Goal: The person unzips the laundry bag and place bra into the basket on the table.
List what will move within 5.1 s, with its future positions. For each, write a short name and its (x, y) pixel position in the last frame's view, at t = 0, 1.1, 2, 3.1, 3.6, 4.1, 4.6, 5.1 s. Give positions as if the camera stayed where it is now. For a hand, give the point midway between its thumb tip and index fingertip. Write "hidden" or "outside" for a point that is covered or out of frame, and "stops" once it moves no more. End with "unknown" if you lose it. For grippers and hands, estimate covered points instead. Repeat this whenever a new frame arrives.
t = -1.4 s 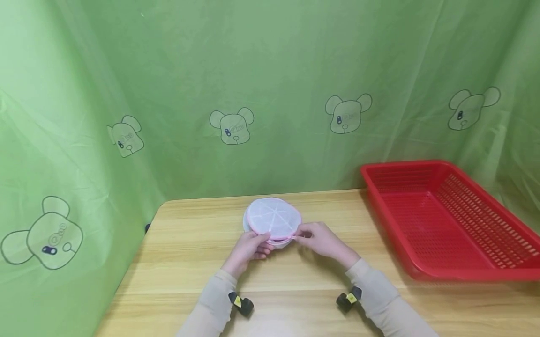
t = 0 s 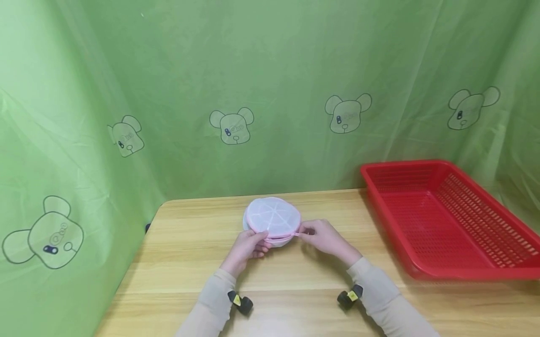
right hand: (312, 236) (316, 232) (316, 233) (305, 238) stops

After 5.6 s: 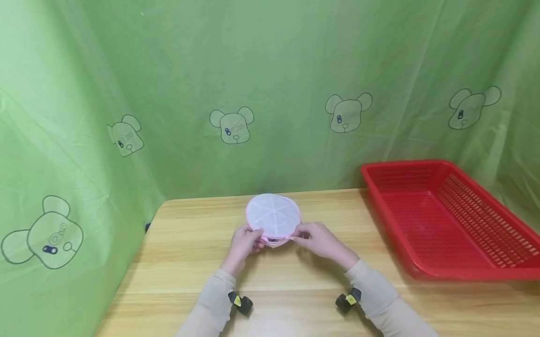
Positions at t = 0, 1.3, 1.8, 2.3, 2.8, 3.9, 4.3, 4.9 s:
right hand: (306, 239) (311, 237) (313, 236) (314, 235) (316, 234) (319, 231) (315, 234) (310, 238)

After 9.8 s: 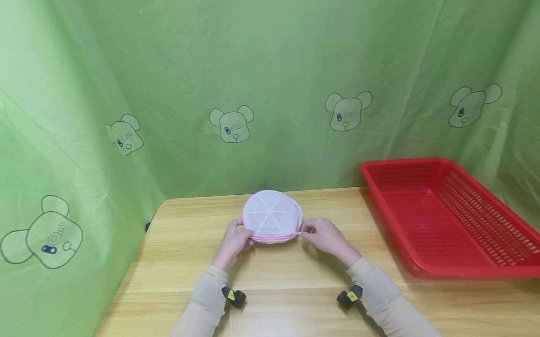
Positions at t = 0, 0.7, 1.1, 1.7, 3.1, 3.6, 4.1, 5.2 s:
right hand: (314, 234) (316, 233) (312, 236) (307, 240) (304, 242) (305, 240) (308, 239) (312, 234)

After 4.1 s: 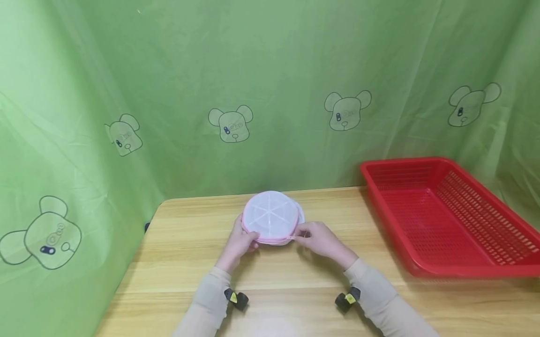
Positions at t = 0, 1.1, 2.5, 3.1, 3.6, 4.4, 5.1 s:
right hand: (307, 239) (312, 234) (316, 231) (318, 228) (317, 229) (313, 235) (309, 238)

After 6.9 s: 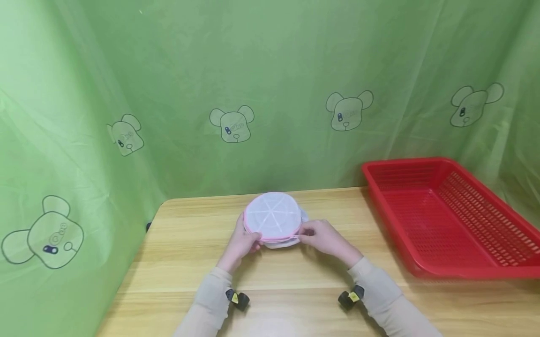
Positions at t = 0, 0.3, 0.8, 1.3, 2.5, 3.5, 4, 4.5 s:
right hand: (311, 237) (312, 236) (315, 235) (316, 234) (318, 232) (320, 229) stops

